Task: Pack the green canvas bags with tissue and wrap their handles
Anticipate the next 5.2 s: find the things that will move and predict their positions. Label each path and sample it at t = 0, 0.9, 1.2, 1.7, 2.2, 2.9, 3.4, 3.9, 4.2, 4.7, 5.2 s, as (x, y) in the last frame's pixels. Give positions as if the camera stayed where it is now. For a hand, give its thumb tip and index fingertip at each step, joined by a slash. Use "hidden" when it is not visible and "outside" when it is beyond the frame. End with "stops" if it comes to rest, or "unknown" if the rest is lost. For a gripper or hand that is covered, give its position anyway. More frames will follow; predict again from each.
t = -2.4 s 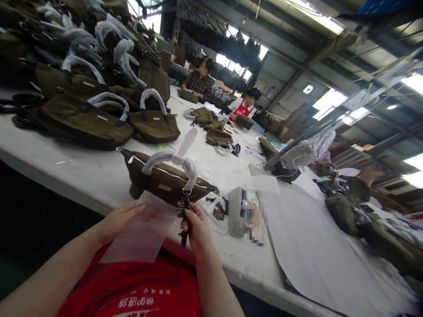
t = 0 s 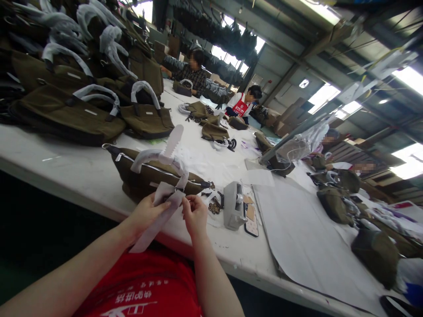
white tissue sheet: (161, 217) (157, 219) (158, 221) (172, 198) (153, 226) hidden hidden (156, 221) (154, 221) stops
left hand: (176, 202)/(176, 195) (171, 205)/(177, 197) (172, 207)/(173, 201) (166, 205)/(169, 200) (171, 202)/(172, 208) unknown
right hand: (184, 198)/(183, 201) (174, 195)/(175, 205) (174, 195)/(177, 205) (176, 194)/(177, 207) (176, 193)/(175, 206) (253, 207)/(248, 212) (252, 221)/(247, 225) (245, 228)/(244, 235) (224, 224)/(223, 229) (169, 199)/(170, 208) (171, 198)/(176, 211)

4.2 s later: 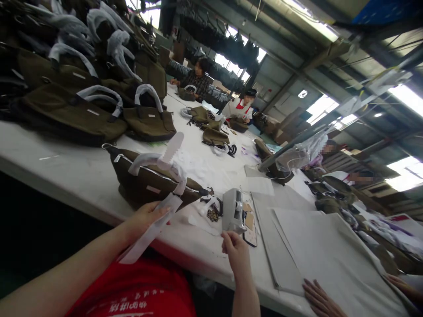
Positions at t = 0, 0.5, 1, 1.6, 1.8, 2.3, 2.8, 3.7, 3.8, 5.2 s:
white tissue sheet: (152, 229) (150, 230) (151, 231) (152, 230) (152, 231) (150, 233) (149, 229) (149, 218) (141, 226) hidden
left hand: (171, 206)/(169, 214) (171, 209)/(168, 217) (170, 209)/(170, 214) (169, 211)/(167, 216) (169, 211)/(167, 215) (168, 209)/(171, 226) (141, 244)/(149, 229) (127, 249)/(147, 230) (125, 246)/(127, 215) unknown
right hand: (223, 234)/(221, 240) (169, 207)/(169, 216) (171, 205)/(174, 219) (171, 215)/(169, 219) (171, 215)/(169, 219) (170, 211)/(169, 220) (150, 230)/(148, 237) (146, 218)/(142, 237) (147, 214)/(143, 234) (245, 219)/(241, 224)

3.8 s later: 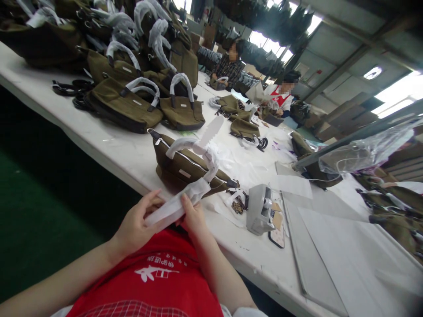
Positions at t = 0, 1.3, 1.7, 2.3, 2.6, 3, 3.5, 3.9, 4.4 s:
right hand: (183, 195)/(178, 212) (275, 217)/(270, 221) (279, 233)/(273, 236) (230, 228)/(224, 230) (180, 217)/(175, 224) (174, 214)/(172, 225) (176, 219)/(171, 223) (175, 219)/(165, 215) (175, 217)/(166, 213)

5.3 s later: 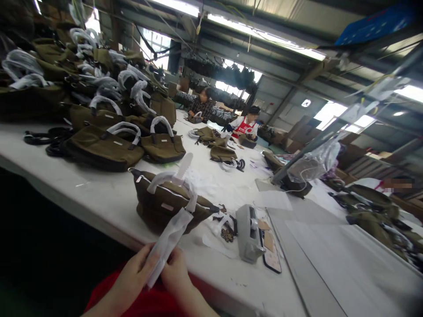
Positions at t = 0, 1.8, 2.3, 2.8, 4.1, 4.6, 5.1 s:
brown hang tag: (268, 240) (268, 240) (288, 231) hidden (156, 281) (151, 265) (143, 264)
right hand: (154, 257)/(151, 256) (284, 245)/(283, 250) (304, 252)/(298, 250) (196, 295)/(188, 302) (200, 228)/(199, 232) (175, 244)/(175, 252) (163, 233)/(160, 239)

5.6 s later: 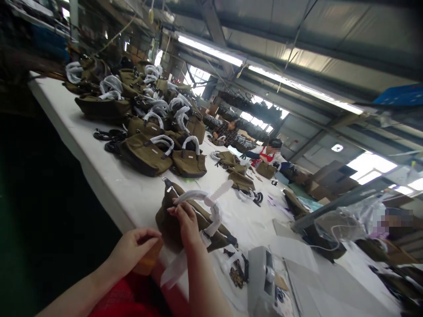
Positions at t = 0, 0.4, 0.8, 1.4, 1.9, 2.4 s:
green canvas bag with wrapped handles: (192, 222) (187, 229) (187, 235) (185, 232) (184, 232) hidden
brown hang tag: (149, 256) (160, 246) (172, 245) (156, 253) (163, 250) hidden
left hand: (160, 238)/(161, 238) (166, 234)/(165, 232) (172, 228)/(172, 228) (176, 223)/(170, 221) (171, 220)/(166, 219) (175, 224)/(168, 225)
right hand: (179, 206)/(176, 203) (195, 221)/(193, 228) (188, 225)/(187, 231) (177, 230)/(176, 236) (179, 229)/(179, 241) unknown

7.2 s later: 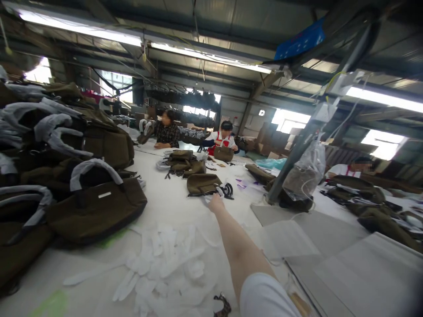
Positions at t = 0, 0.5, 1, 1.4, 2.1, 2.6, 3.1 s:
green canvas bag with black strap: (204, 184) (201, 187) (159, 218) hidden hidden hidden hidden
right hand: (207, 202)/(212, 196) (212, 186)/(215, 185) (230, 129)/(243, 147) unknown

